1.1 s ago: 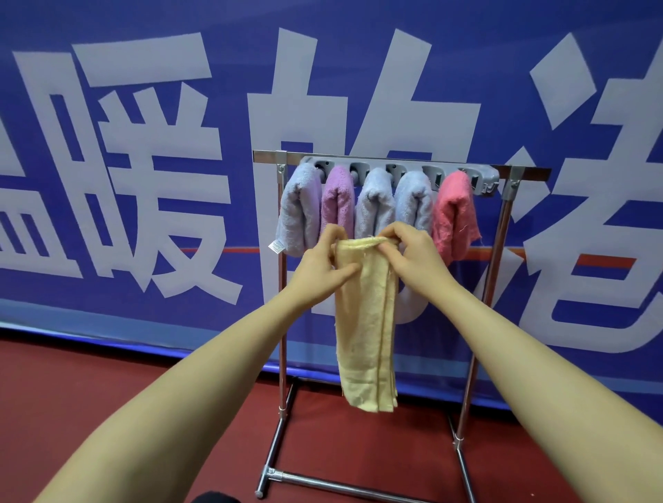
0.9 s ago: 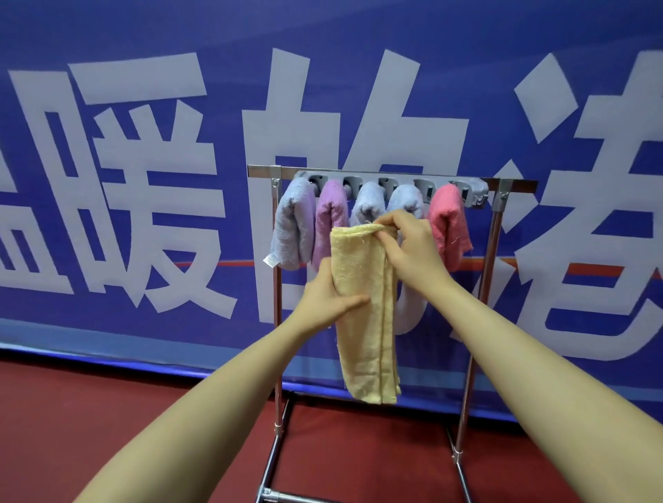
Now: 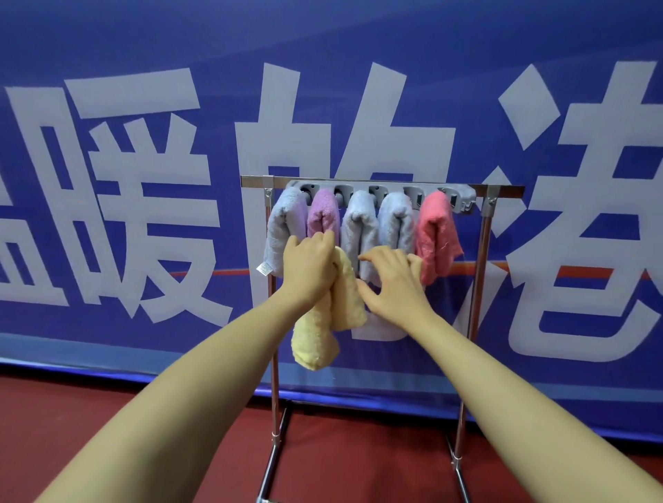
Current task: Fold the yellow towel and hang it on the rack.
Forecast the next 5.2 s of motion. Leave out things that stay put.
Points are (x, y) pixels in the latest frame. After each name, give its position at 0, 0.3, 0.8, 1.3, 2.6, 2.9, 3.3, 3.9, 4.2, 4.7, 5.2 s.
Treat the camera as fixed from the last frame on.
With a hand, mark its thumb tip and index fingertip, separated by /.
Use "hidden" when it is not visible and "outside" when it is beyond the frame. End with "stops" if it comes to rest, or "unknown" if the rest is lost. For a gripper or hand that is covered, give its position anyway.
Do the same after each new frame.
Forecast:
yellow towel: (329, 301) (328, 296) (367, 264) (417, 246) (478, 210) (469, 227) (467, 235) (461, 235) (470, 233) stops
left hand: (319, 255)/(325, 251) (323, 272)/(331, 257) (341, 263)/(337, 255) (376, 248)/(383, 240) (457, 206)/(466, 191) (451, 227)/(456, 215) (462, 220)/(456, 213) (438, 234)/(438, 238) (449, 229)/(452, 225) (432, 227)/(437, 206) (426, 207)/(429, 208)
right hand: (358, 279)/(360, 263) (359, 268)/(357, 260) (398, 252)/(391, 249) (412, 249)/(448, 241) (499, 208)/(497, 204) (480, 219)/(481, 204) (484, 222)/(479, 212) (470, 240)/(486, 216) (483, 242)/(488, 218) (464, 234)/(483, 207) (448, 222)/(453, 216)

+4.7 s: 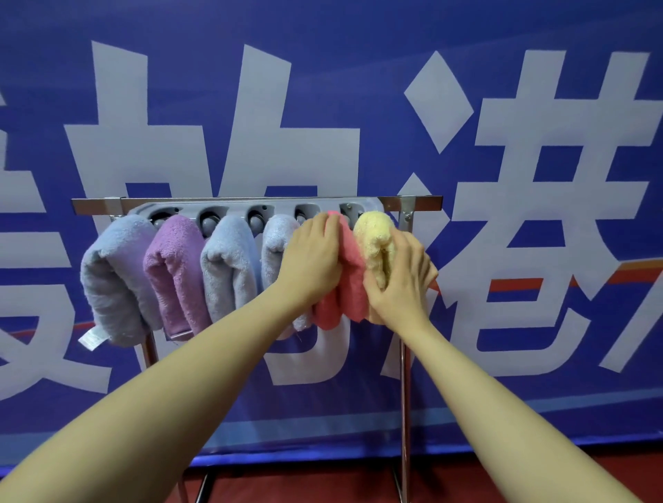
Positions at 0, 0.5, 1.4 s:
left hand: (327, 259)/(333, 232) (316, 234)/(319, 235) (330, 253)/(326, 230)
right hand: (366, 268)/(389, 229) (349, 251)/(356, 241) (339, 253)/(349, 233)

